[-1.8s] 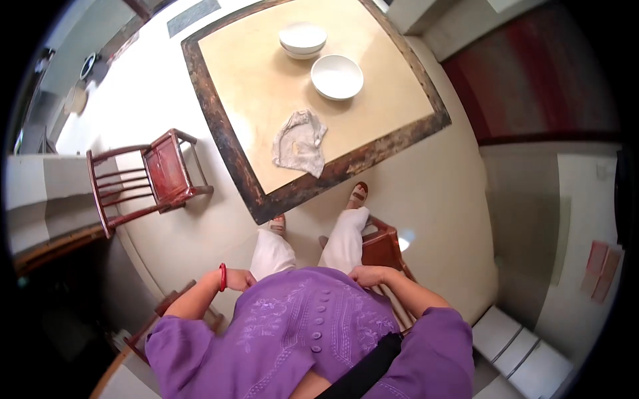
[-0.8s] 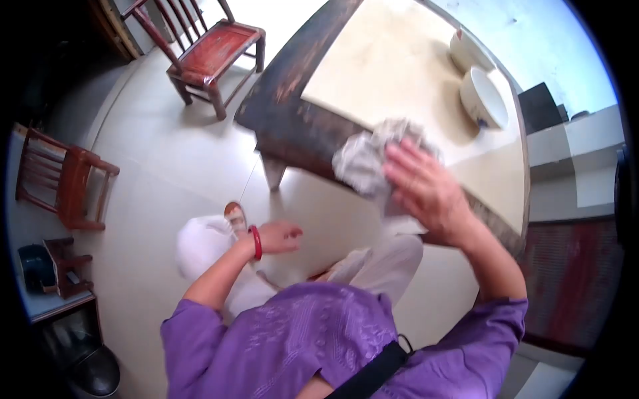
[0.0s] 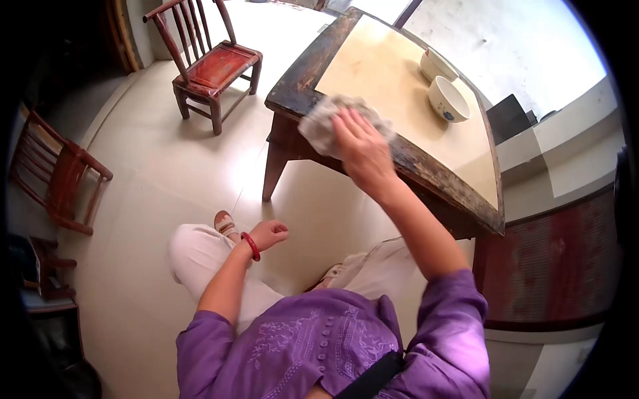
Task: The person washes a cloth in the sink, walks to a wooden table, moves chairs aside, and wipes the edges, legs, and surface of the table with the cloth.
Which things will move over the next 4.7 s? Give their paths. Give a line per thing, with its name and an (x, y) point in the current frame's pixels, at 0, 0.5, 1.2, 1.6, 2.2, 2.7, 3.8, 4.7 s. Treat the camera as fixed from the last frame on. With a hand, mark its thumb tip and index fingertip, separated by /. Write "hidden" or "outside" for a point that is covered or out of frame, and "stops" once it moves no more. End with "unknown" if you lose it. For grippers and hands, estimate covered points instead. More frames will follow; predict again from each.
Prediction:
grey-white cleaning cloth: (339, 122) (341, 135) (334, 155) (337, 155) (414, 198) (429, 206) (430, 216) (377, 194)
left hand: (286, 234)/(284, 230) (293, 226)/(290, 220) (292, 233)/(287, 226) (307, 238)/(304, 229) (307, 242)/(304, 232) (303, 250)/(299, 241) (297, 257)/(293, 250) (296, 258)/(292, 252)
right hand: (349, 138)/(339, 116) (338, 156)/(329, 141) (301, 162)/(299, 158) (313, 165)/(309, 149) (390, 206)/(408, 190) (428, 207)/(432, 201) (440, 217)/(444, 216) (372, 200)/(374, 196)

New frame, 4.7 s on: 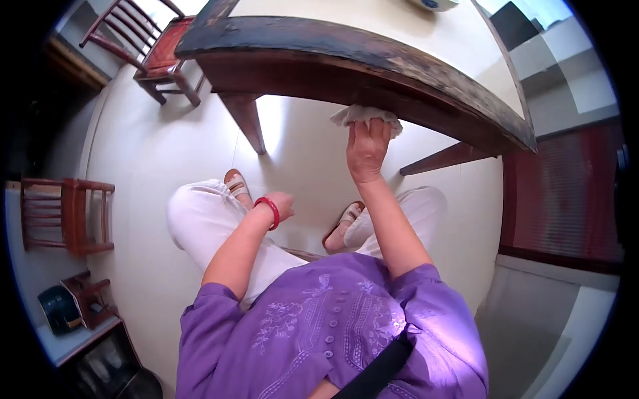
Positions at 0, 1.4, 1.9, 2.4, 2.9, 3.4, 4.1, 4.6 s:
grey-white cleaning cloth: (366, 118) (343, 110) (346, 107) (363, 125) (402, 124) (388, 117) (515, 152) (503, 144)
left hand: (293, 212)/(288, 206) (298, 204)/(295, 192) (305, 196)/(304, 185) (306, 215)/(304, 203) (315, 198)/(315, 194) (319, 179)/(319, 177) (416, 109)/(438, 76) (424, 112)/(438, 78)
right hand: (356, 125)/(357, 119) (336, 128)/(334, 118) (352, 116)/(349, 99) (355, 138)/(361, 126) (424, 123)/(424, 122) (414, 119)/(417, 112) (519, 150)/(526, 151) (497, 138)/(511, 141)

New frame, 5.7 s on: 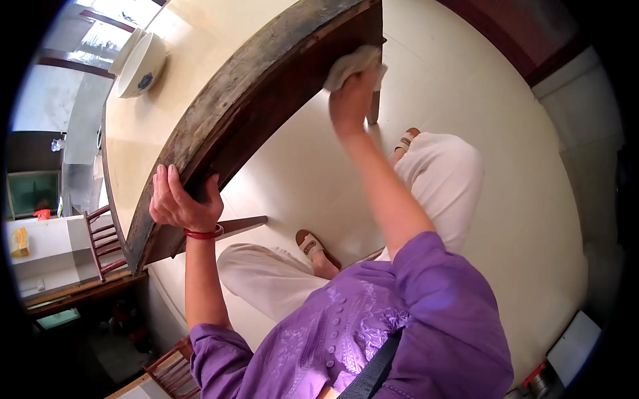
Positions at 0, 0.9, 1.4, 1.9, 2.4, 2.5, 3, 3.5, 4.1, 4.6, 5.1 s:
grey-white cleaning cloth: (353, 66) (373, 54) (377, 58) (376, 64) (380, 82) (382, 64) (381, 86) (372, 104) (374, 118) (372, 83) (361, 109)
right hand: (343, 83)/(356, 60) (385, 52)/(378, 42) (379, 56)/(377, 43) (365, 65)/(380, 54) (377, 81)/(379, 77) (375, 64)/(379, 57) (379, 81)/(370, 87) (369, 102)/(366, 109) (374, 109)/(368, 111) (375, 76)/(373, 72) (362, 104)/(360, 97)

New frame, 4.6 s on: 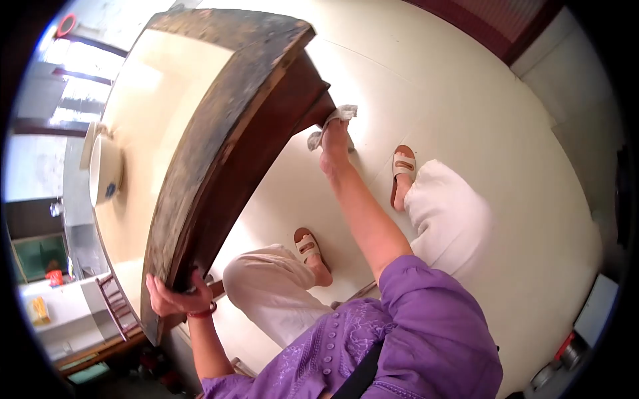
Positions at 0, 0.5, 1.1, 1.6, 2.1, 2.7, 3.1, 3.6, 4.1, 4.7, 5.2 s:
grey-white cleaning cloth: (335, 122) (327, 159) (335, 117) (347, 136) (354, 148) (349, 139) (344, 132) (337, 122) (332, 109) (324, 90) (327, 103)
right hand: (337, 115)/(335, 108) (327, 154)/(324, 145) (325, 127)/(304, 122) (351, 148)/(344, 143) (359, 157)/(356, 152) (330, 128)/(331, 133) (340, 146)/(341, 147) (326, 116)/(325, 122) (322, 109)/(319, 118) (336, 102)/(326, 109) (339, 107)/(329, 116)

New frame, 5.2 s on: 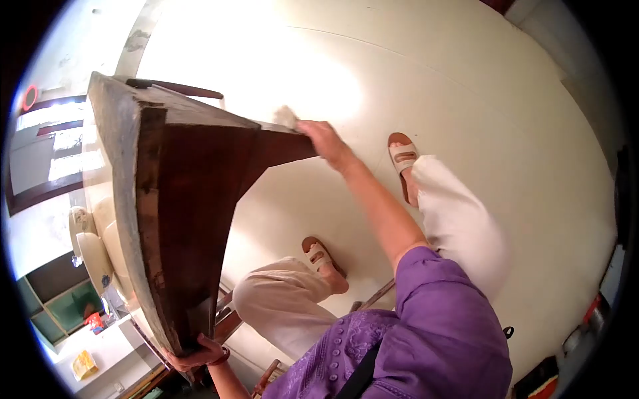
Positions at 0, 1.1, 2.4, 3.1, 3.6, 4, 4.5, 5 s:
grey-white cleaning cloth: (287, 119) (329, 137) (251, 274) (259, 352) (213, 345) (210, 349) (209, 354) (197, 348)
left hand: (198, 334)/(165, 353) (199, 335)/(166, 351) (193, 339)/(164, 355) (258, 345)/(262, 327) (209, 348)/(206, 342) (205, 350)/(200, 345) (210, 360)/(200, 359) (206, 350)/(193, 350)
right hand: (302, 121)/(294, 133) (325, 132)/(319, 129) (271, 257)/(233, 249) (276, 363)/(252, 358) (147, 363)/(132, 350) (148, 346)/(145, 333) (147, 344)/(143, 330) (150, 348)/(143, 327)

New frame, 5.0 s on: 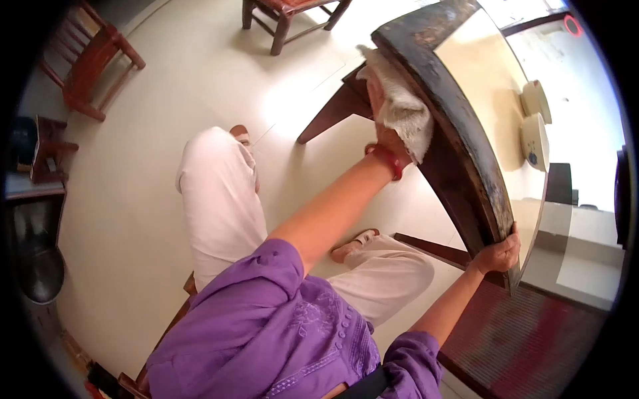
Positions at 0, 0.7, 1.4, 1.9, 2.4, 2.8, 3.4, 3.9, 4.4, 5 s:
grey-white cleaning cloth: (401, 105) (335, 129) (334, 106) (317, 123) (339, 120) (304, 117) (285, 141) (303, 134) (344, 99) (323, 107)
left hand: (375, 96)/(395, 84) (348, 131)/(360, 126) (334, 81)/(340, 86) (336, 117)/(331, 115) (358, 124)/(352, 112) (307, 95)/(302, 103) (289, 130)/(283, 131) (299, 125)/(300, 121) (345, 93)/(342, 80) (335, 99)/(333, 85)
right hand: (517, 236)/(516, 224) (516, 237)/(515, 224) (515, 239)/(516, 223) (515, 236)/(516, 222) (514, 236)/(514, 223) (504, 226)/(512, 221) (518, 242)/(517, 227) (516, 236)/(517, 221) (517, 241)/(517, 228) (511, 235)/(515, 225)

